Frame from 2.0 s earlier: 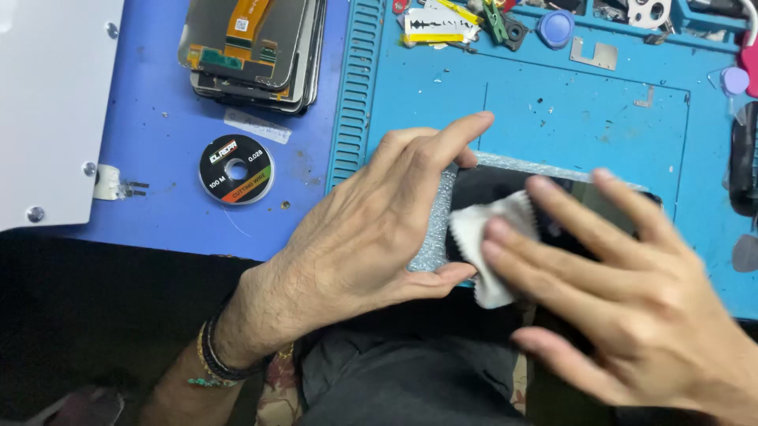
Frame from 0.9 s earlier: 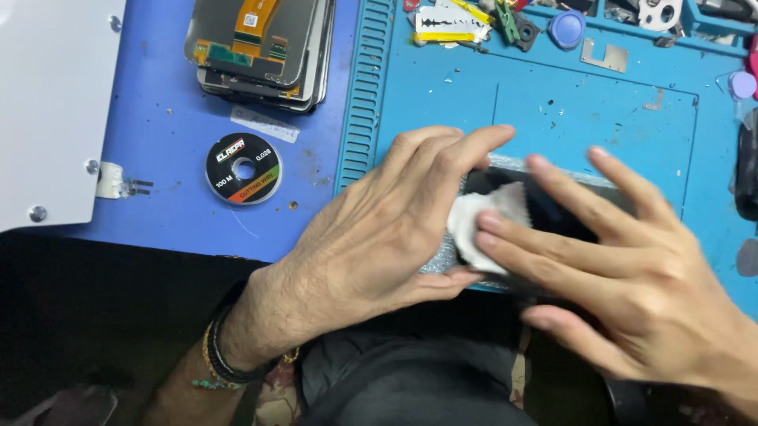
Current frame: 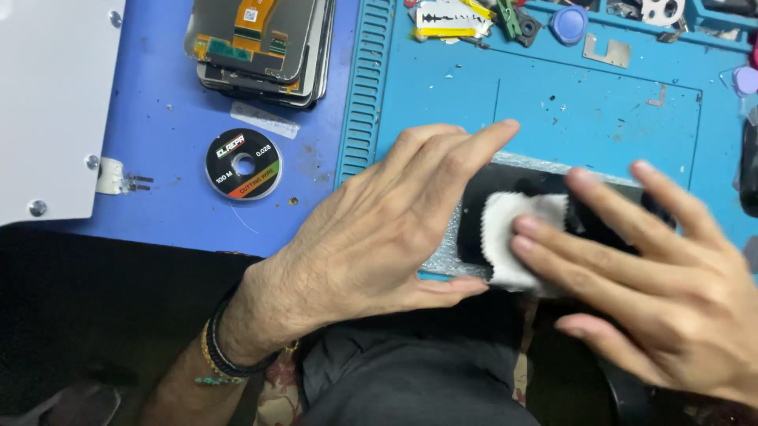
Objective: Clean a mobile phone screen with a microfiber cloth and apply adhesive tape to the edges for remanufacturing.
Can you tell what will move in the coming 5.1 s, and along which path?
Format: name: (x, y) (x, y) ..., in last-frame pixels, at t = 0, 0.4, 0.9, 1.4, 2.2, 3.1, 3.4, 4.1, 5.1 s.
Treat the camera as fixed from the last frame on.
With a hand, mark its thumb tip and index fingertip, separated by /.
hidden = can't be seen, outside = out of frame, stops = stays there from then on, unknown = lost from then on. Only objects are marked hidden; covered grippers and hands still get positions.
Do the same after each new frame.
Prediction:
white microfiber cloth: (521, 237) (547, 212) (513, 252) (504, 236) (500, 234) (527, 231) (548, 236) (476, 221) (547, 231)
black phone screen: (568, 225) (580, 225) (572, 224) (555, 229) (549, 225) (563, 227) (564, 227) (572, 226) (578, 229)
left hand: (474, 289)/(502, 123) (471, 313)/(508, 110) (469, 308)/(511, 107) (490, 278)/(501, 140) (478, 304)/(501, 140) (490, 282)/(504, 135) (489, 289)/(500, 129) (485, 285)/(503, 123) (489, 287)/(510, 133)
right hand: (558, 323)/(526, 241) (559, 311)/(551, 208) (540, 351)/(516, 263) (521, 243)/(510, 220) (520, 255)/(503, 220) (553, 262)/(527, 215) (590, 265)/(548, 222) (499, 246)/(475, 210) (588, 262)/(552, 215)

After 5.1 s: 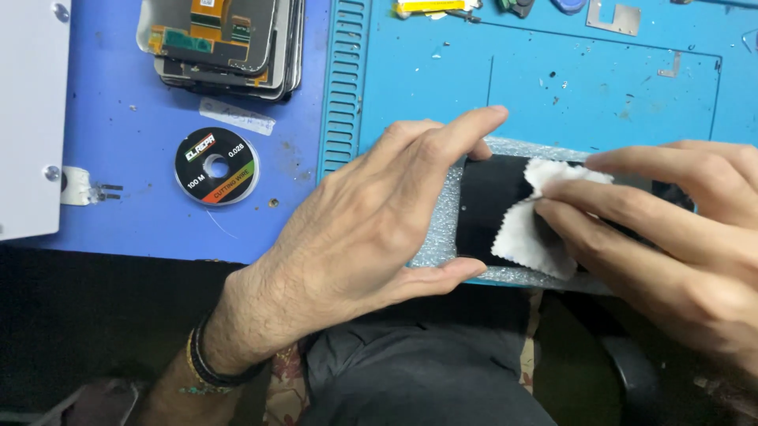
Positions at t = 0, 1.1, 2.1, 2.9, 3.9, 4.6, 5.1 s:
white microfiber cloth: (542, 217) (512, 203) (493, 257) (462, 239) (546, 249) (568, 262) (598, 274)
black phone screen: (573, 215) (575, 223) (564, 238) (549, 249) (582, 239) (594, 232) (599, 237)
left hand: (480, 281)/(492, 110) (476, 282)/(491, 107) (459, 311)/(497, 135) (454, 306)/(485, 147) (470, 322)/(509, 173) (489, 281)/(526, 175) (480, 282)/(533, 168)
right hand: (588, 249)/(547, 199) (548, 233)/(514, 187) (531, 286)/(498, 254) (495, 276)/(466, 234) (557, 318)/(554, 256) (605, 311)/(569, 279) (585, 299)/(559, 268)

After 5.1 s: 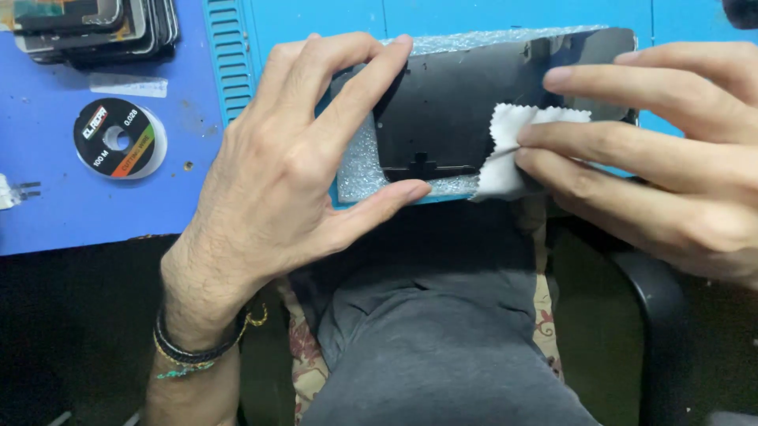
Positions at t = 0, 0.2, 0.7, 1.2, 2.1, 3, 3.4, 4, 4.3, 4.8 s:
white microfiber cloth: (523, 150) (479, 160) (590, 145) (543, 157) (513, 154) (463, 165) (596, 133) (485, 141) (551, 135) (580, 143)
black phone screen: (503, 104) (513, 109) (511, 111) (505, 109) (500, 114) (508, 111) (517, 110) (557, 107) (548, 106) (550, 105)
left hand: (409, 193)/(401, 41) (411, 192)/(396, 17) (414, 197)/(419, 42) (407, 197)/(405, 46) (411, 207)/(409, 51) (404, 201)/(406, 48) (412, 199)/(419, 41) (476, 186)/outside (478, 193)/outside (475, 182)/(499, 7)
right hand: (519, 183)/(480, 154) (515, 183)/(480, 160) (559, 192)/(523, 158) (607, 195)/(545, 161) (562, 191)/(512, 145) (493, 221)/(468, 160) (619, 203)/(621, 130) (479, 274)/(481, 160) (527, 249)/(543, 133) (580, 246)/(573, 145)

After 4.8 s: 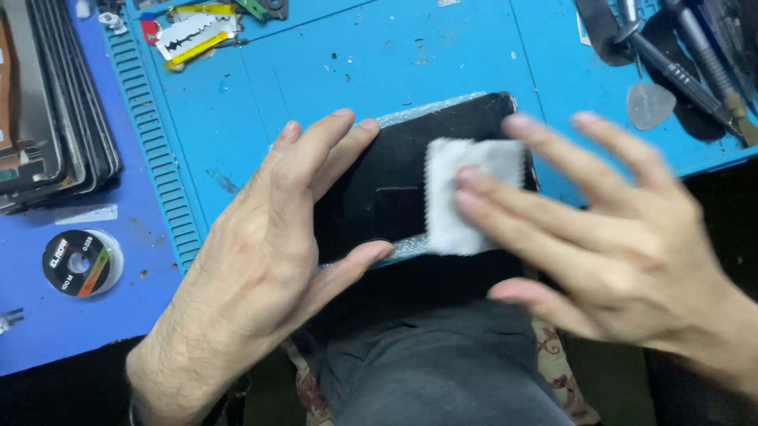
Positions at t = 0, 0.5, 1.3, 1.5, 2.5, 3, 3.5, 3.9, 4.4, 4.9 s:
white microfiber cloth: (471, 195) (507, 188) (494, 185) (483, 166) (458, 164) (480, 182) (490, 199) (479, 162) (491, 183) (451, 160)
black phone screen: (417, 178) (419, 171) (403, 174) (402, 173) (396, 180) (395, 176) (396, 178) stops
left hand: (381, 246)/(326, 121) (387, 252)/(340, 120) (390, 256)/(328, 124) (392, 252)/(327, 117) (387, 252)/(319, 120) (388, 256)/(314, 116) (387, 254)/(313, 114) (387, 247)/(309, 111) (387, 252)/(314, 116) (387, 252)/(311, 121)
right hand: (489, 293)/(465, 199) (508, 286)/(485, 206) (514, 206)/(493, 189) (495, 185)/(472, 166) (471, 180)/(441, 162) (501, 200)/(475, 181) (504, 230)/(487, 204) (478, 241)/(480, 152) (491, 281)/(495, 180) (491, 261)/(488, 172)

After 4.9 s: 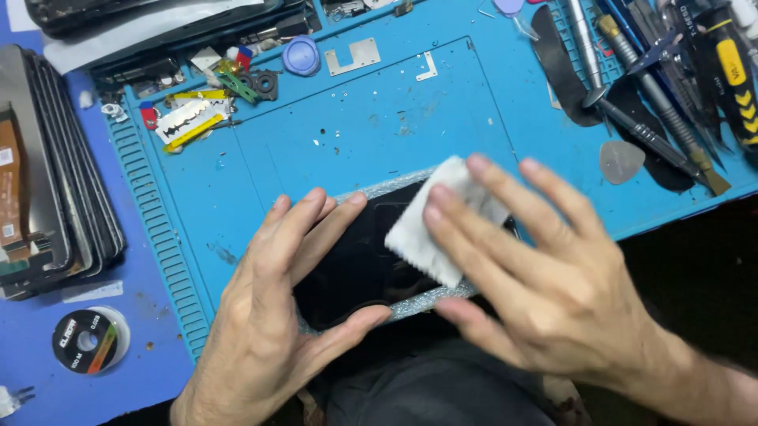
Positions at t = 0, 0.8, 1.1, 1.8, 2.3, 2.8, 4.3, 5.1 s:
white microfiber cloth: (441, 220) (415, 223) (436, 245) (375, 244) (387, 217) (316, 239) (323, 264) (335, 238)
black phone screen: (393, 246) (370, 264) (359, 274) (324, 280) (320, 276) (304, 279) (309, 282) (290, 292)
left hand: (384, 309)/(309, 200) (376, 328)/(301, 202) (377, 338)/(296, 205) (327, 340)/(192, 224) (327, 342)/(204, 221) (322, 341)/(181, 225) (330, 346)/(186, 217) (322, 351)/(141, 243)
right hand: (484, 315)/(476, 232) (434, 307)/(409, 224) (464, 305)/(435, 228) (396, 326)/(359, 243) (401, 312)/(381, 206) (338, 335)/(304, 232) (345, 342)/(314, 255) (358, 325)/(323, 257)

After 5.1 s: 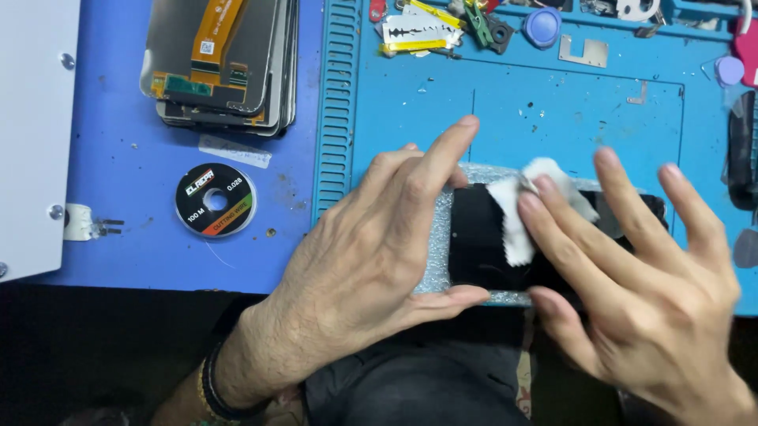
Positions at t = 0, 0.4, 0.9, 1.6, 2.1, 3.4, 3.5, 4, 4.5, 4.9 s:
white microfiber cloth: (533, 207) (508, 183) (496, 180) (514, 214) (631, 237) (525, 264) (629, 277) (546, 282) (495, 272) (541, 226)
black phone screen: (557, 240) (550, 241) (540, 242) (582, 238) (598, 245) (625, 255) (612, 264) (626, 267) (623, 277) (589, 294)
left hand: (482, 309)/(458, 127) (475, 310)/(450, 125) (473, 312)/(458, 129) (493, 310)/(481, 126) (498, 313)/(492, 132) (492, 314)/(535, 156) (491, 322)/(536, 162) (494, 344)/(561, 181) (486, 341)/(553, 184) (483, 361)/(514, 183)
right hand: (516, 297)/(509, 219) (524, 223)/(505, 193) (517, 215)/(488, 180) (530, 275)/(518, 202) (630, 311)/(632, 227) (495, 372)/(511, 268) (586, 372)/(605, 280) (525, 384)/(544, 285) (471, 377)/(480, 284) (521, 313)/(527, 227)

